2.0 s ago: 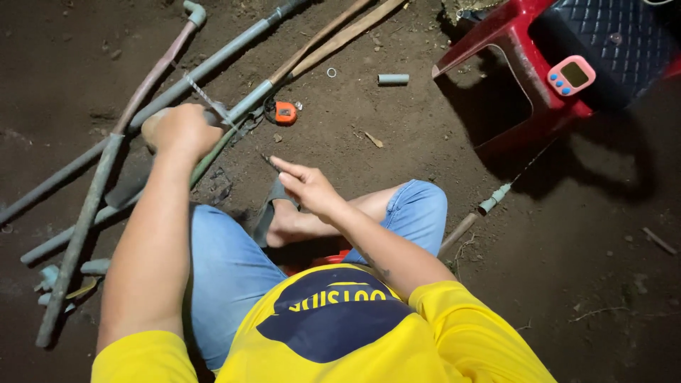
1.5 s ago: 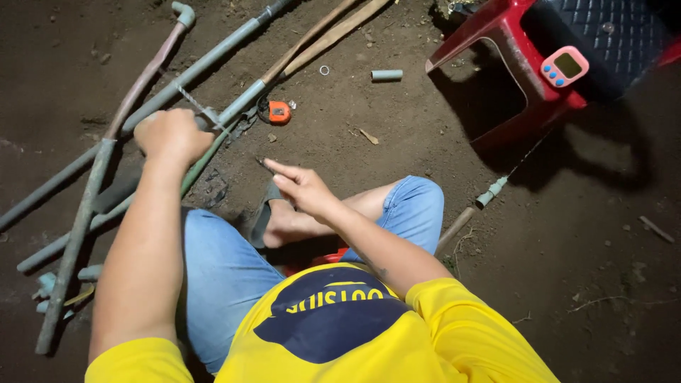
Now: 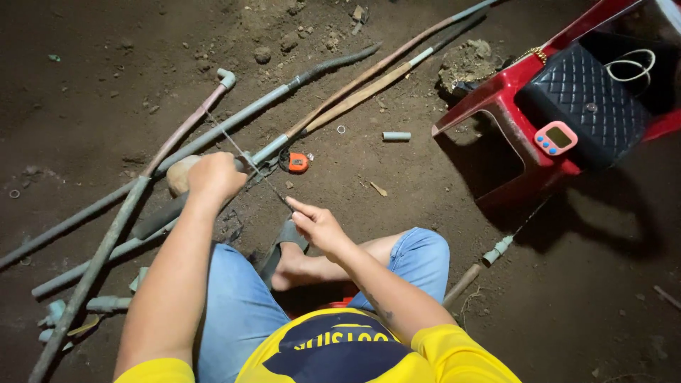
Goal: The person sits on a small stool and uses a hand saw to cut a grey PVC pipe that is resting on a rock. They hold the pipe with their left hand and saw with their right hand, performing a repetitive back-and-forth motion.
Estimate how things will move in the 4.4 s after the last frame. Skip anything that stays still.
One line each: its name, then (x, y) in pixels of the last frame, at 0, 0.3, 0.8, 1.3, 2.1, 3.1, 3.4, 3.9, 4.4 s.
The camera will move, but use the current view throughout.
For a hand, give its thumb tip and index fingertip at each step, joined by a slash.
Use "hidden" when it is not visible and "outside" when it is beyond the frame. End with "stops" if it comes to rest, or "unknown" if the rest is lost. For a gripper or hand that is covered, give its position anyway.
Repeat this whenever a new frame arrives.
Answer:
left hand: (239, 178)/(232, 173) (244, 179)/(238, 174) (227, 174)/(223, 169) (246, 181)/(240, 174) (246, 183)/(240, 176) (241, 180)/(233, 177) (243, 181)/(232, 178) (229, 174)/(217, 168) (239, 180)/(233, 174)

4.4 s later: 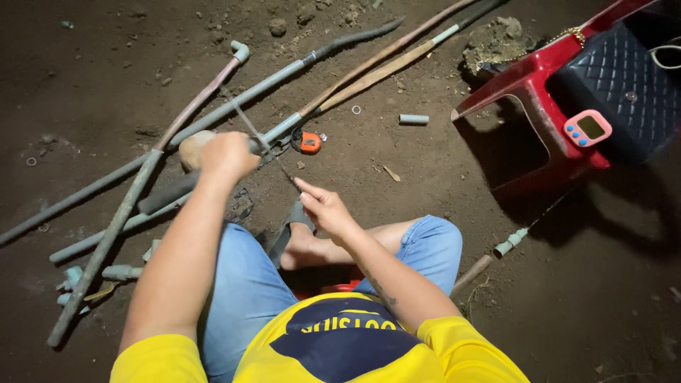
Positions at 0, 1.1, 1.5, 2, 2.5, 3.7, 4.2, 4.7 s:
left hand: (251, 157)/(245, 150) (259, 159)/(253, 152) (248, 156)/(239, 145) (248, 160)/(238, 154) (238, 155)/(233, 150) (240, 156)/(235, 150) (241, 150)/(232, 145) (241, 150)/(232, 151)

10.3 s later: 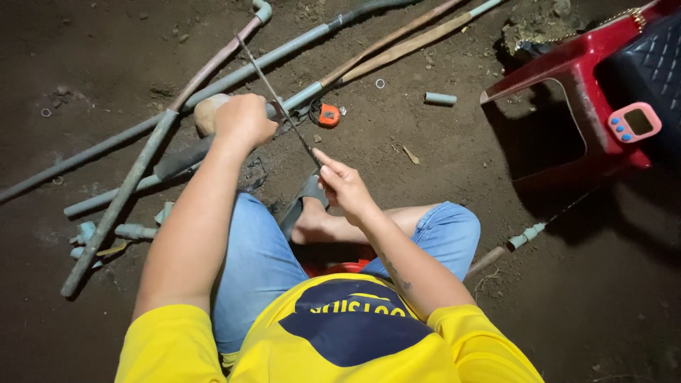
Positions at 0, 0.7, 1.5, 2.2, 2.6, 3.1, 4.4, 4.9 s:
hand saw blade: (279, 102) (280, 103) (281, 107) (285, 100) (302, 97) (284, 107) (282, 109) (268, 107)
thick dark grey PVC pipe: (202, 149) (203, 145) (204, 139) (218, 143) (204, 142) (199, 145) (201, 142) (192, 148)
left hand: (268, 125)/(260, 117) (267, 119)/(261, 113) (273, 122)/(263, 113) (275, 122)/(268, 114) (262, 112)/(251, 105) (254, 118)/(251, 120) (256, 118)/(257, 119) (245, 120)/(248, 118)
right hand: (323, 168)/(317, 149) (325, 168)/(320, 151) (321, 168)/(316, 152) (323, 157)/(317, 137) (334, 170)/(331, 150) (326, 181)/(321, 158) (326, 186)/(308, 144) (326, 196)/(307, 157)

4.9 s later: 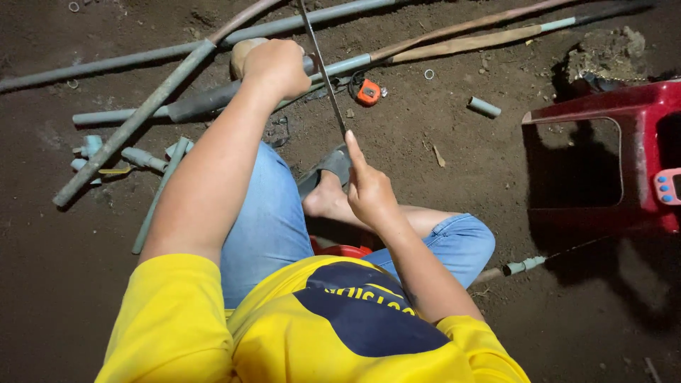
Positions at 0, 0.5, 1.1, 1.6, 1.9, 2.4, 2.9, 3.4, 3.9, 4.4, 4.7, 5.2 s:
hand saw blade: (323, 70) (330, 66) (322, 73) (322, 81) (319, 72) (324, 82) (328, 70) (317, 69) (329, 57) (320, 72) stops
thick dark grey PVC pipe: (231, 93) (237, 93) (225, 89) (224, 91) (222, 90) (225, 93) (225, 94) (210, 100) (237, 93) (223, 94) stops
left hand: (294, 77)/(296, 76) (304, 77)/(304, 77) (293, 72)/(288, 64) (289, 76)/(289, 73) (298, 75)/(287, 71) (297, 80)/(292, 80) (307, 79)/(295, 71) (292, 75)/(280, 72) (307, 83)/(302, 78) (299, 74)/(287, 70) (300, 80)/(290, 74) (298, 73)/(285, 66)
right hand: (356, 180)/(350, 134) (360, 169)/(355, 122) (356, 181)/(348, 132) (360, 193)/(351, 143) (358, 188)/(349, 137) (360, 185)/(353, 144) (358, 170)/(350, 125) (354, 176)/(348, 131) (361, 169)/(353, 119) (354, 174)/(350, 130) stops

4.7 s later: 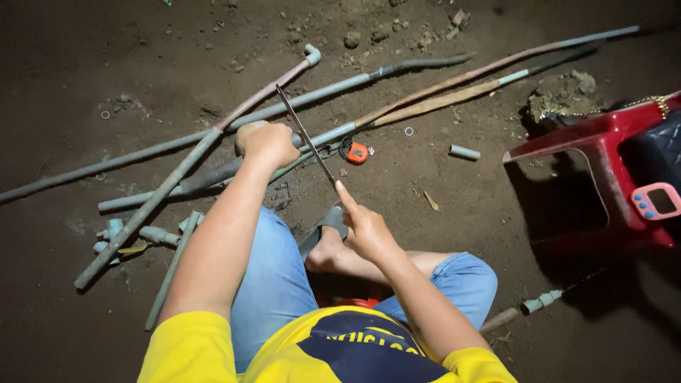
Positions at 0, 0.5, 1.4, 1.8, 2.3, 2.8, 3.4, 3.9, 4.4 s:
hand saw blade: (309, 140) (307, 144) (317, 135) (317, 130) (309, 139) (315, 136) (309, 140) (313, 132) (308, 142)
thick dark grey PVC pipe: (232, 168) (228, 168) (244, 160) (247, 162) (231, 162) (241, 161) (232, 160) (241, 163) (228, 164)
left hand: (292, 150)/(283, 147) (289, 145)/(279, 141) (301, 147)/(297, 145) (308, 147)/(299, 143) (289, 140)/(281, 137) (301, 151)/(293, 145) (292, 148)/(283, 144) (301, 149)/(293, 145) (288, 144)/(280, 141)

